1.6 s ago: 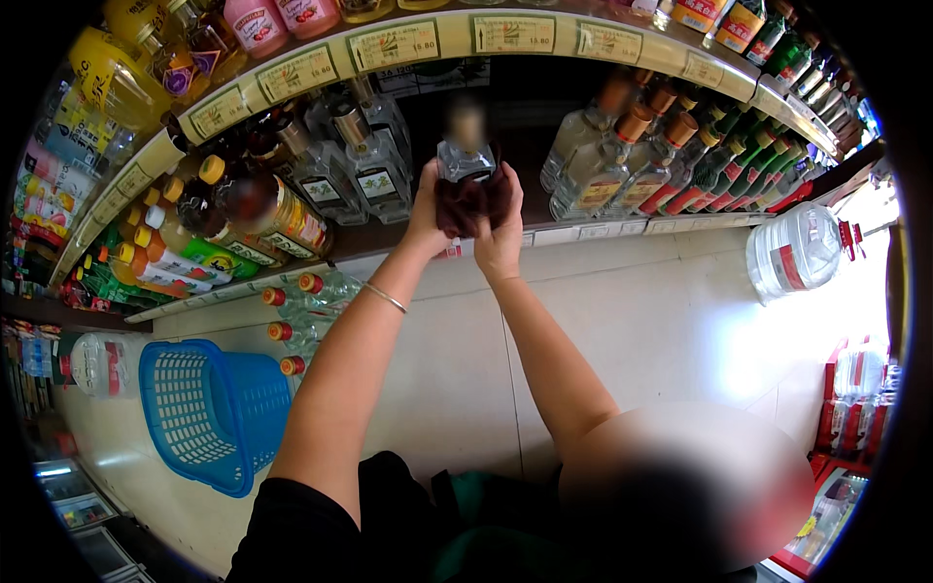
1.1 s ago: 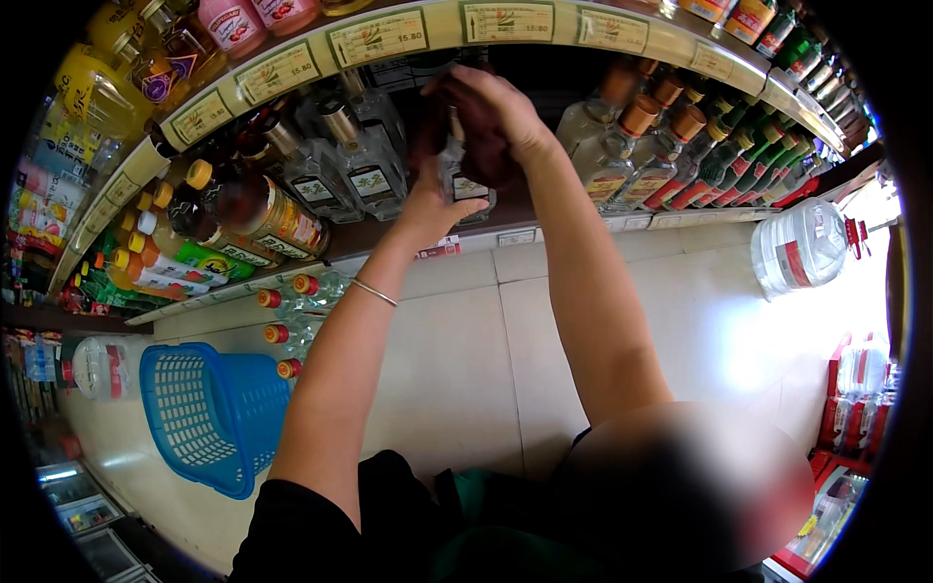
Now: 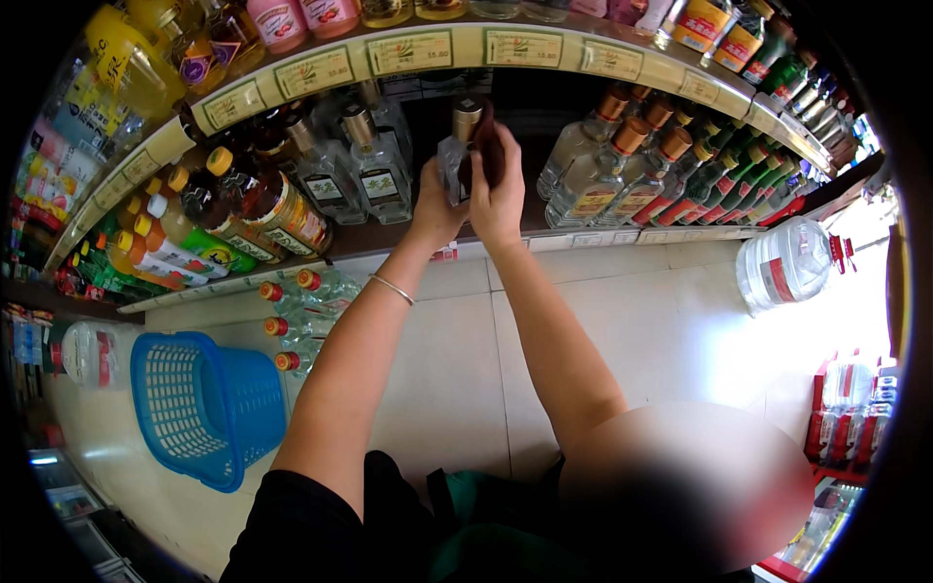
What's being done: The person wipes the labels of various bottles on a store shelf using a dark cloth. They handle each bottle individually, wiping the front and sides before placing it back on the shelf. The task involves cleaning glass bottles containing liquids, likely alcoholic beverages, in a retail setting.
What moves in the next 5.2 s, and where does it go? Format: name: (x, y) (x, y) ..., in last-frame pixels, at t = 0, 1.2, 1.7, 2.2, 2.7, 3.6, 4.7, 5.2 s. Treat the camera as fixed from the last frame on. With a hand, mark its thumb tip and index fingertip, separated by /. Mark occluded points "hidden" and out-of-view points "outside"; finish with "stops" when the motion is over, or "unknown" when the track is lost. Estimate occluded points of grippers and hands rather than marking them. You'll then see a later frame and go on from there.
dark maroon cloth: (488, 152) (485, 257) (477, 253) (413, 268) (432, 276) (417, 271) (486, 192) (487, 175)
square clear bottle with metallic cap and black-and-white label: (458, 166) (454, 183) (459, 170) (462, 176) (462, 176) (381, 186) (375, 195) (375, 195)
square clear bottle with metallic cap and black-and-white label: (380, 179) (380, 179) (380, 179) (381, 169) (383, 143) stops
left hand: (477, 196)/(443, 152) (469, 219)/(432, 177) (463, 208)/(433, 205) (397, 206)/(402, 206) (407, 212)/(410, 196) (389, 222)/(369, 210) (467, 212)/(462, 200) (469, 146)/(445, 143)
right hand: (472, 157)/(495, 125) (462, 229)/(473, 186) (463, 221)/(490, 194) (408, 242)/(409, 206) (430, 260)/(440, 237) (402, 240)/(423, 193) (470, 228)/(464, 223) (454, 153)/(448, 130)

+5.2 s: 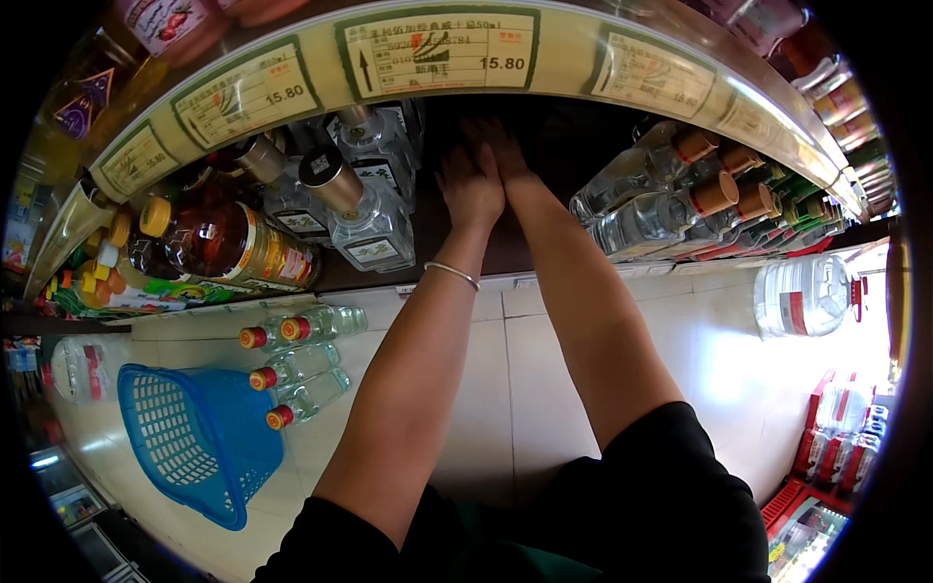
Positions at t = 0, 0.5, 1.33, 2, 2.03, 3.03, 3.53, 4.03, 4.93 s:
dark maroon cloth: (507, 183) (508, 162) (465, 208) (693, 270) (696, 269) (652, 237) (656, 245) (532, 216) (540, 255)
clear bottle with copper cap and gold label: (644, 226) (644, 226) (644, 226) (637, 222) (636, 222) (623, 192) (594, 206) (511, 201) (528, 202)
left hand: (488, 148)/(456, 140) (482, 154)/(463, 147) (459, 235)/(439, 213) (635, 257)/(608, 193) (636, 255)/(608, 193) (615, 224)/(602, 180) (590, 237)/(569, 185) (514, 233)/(498, 180) (516, 226)/(502, 178)
right hand: (465, 148)/(459, 119) (502, 203)/(521, 160) (468, 225)/(459, 191) (701, 286)/(714, 252) (703, 286)/(717, 252) (662, 257)/(677, 219) (670, 257)/(690, 222) (551, 217)/(574, 171) (554, 278)/(542, 252)

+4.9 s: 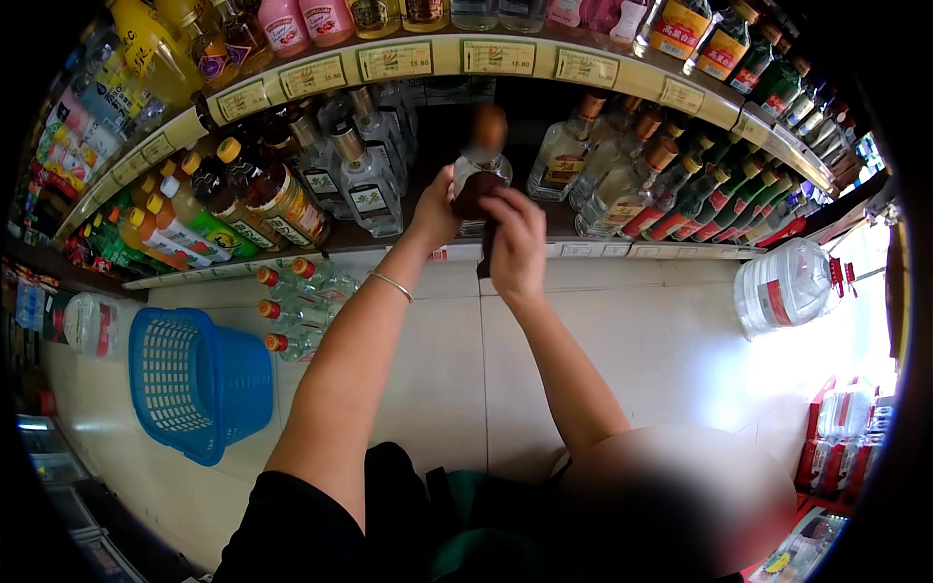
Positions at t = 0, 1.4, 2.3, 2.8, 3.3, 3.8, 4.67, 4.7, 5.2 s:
dark maroon cloth: (481, 204) (471, 172) (477, 233) (469, 232) (492, 206) (538, 245) (492, 145) (493, 147) (542, 188)
clear bottle with copper cap and gold label: (481, 178) (485, 166) (484, 177) (450, 163) (429, 153) stops
clear bottle with copper cap and gold label: (561, 159) (561, 159) (561, 159) (561, 159) (561, 159) (560, 154) (482, 179) (482, 181) (496, 179)
left hand: (477, 203)/(467, 167) (470, 199)/(467, 180) (483, 205)/(464, 160) (458, 191)/(425, 168) (470, 198)/(437, 179) (558, 186)/(539, 148) (476, 206)/(470, 161) (477, 206)/(470, 162) (500, 207)/(480, 174)
right hand: (496, 225)/(480, 198) (465, 212)/(446, 186) (486, 205)/(508, 180) (460, 199)/(479, 160) (481, 194)/(507, 177) (557, 208)/(567, 201) (468, 161)/(514, 124) (471, 163)/(514, 129) (521, 211)/(543, 177)

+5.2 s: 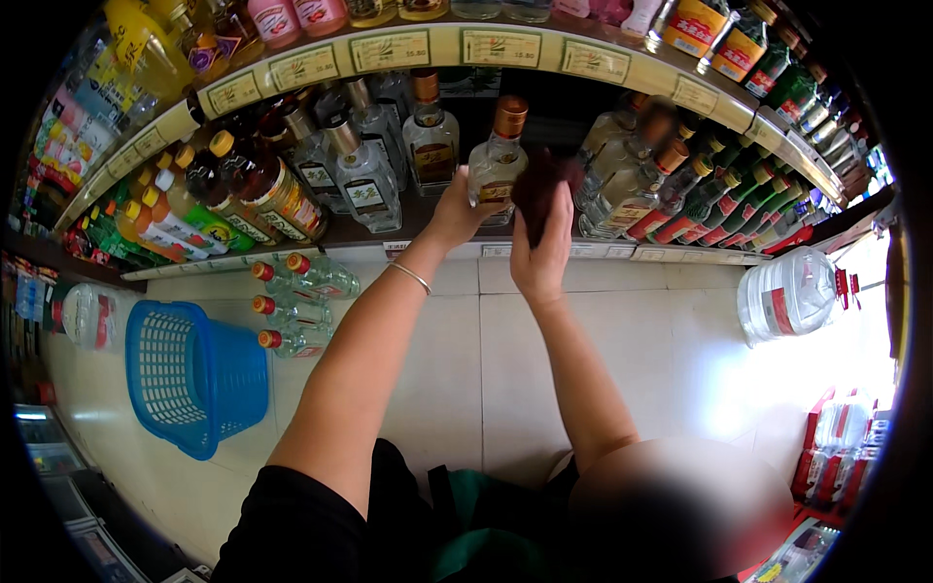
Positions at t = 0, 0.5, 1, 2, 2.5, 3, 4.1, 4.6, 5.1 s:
dark maroon cloth: (544, 187) (479, 177) (547, 199) (542, 203) (493, 123) (506, 214) (502, 173) (500, 151) (515, 155)
clear bottle with copper cap and gold label: (496, 176) (505, 164) (499, 177) (500, 178) (497, 187) (499, 171) (418, 183) stops
left hand: (500, 205)/(480, 170) (495, 210)/(492, 182) (502, 208)/(482, 173) (500, 207)/(481, 167) (504, 207)/(483, 161) (494, 201)/(477, 171) (477, 221)/(471, 215) (514, 168)/(499, 151) (511, 172)/(499, 162)
right hand: (521, 210)/(545, 176) (466, 202)/(448, 174) (551, 191)/(557, 172) (551, 169)/(546, 159) (482, 119)/(510, 83) (495, 204)/(524, 172) (500, 207)/(506, 174) (486, 178)/(481, 149) (502, 176)/(516, 144)

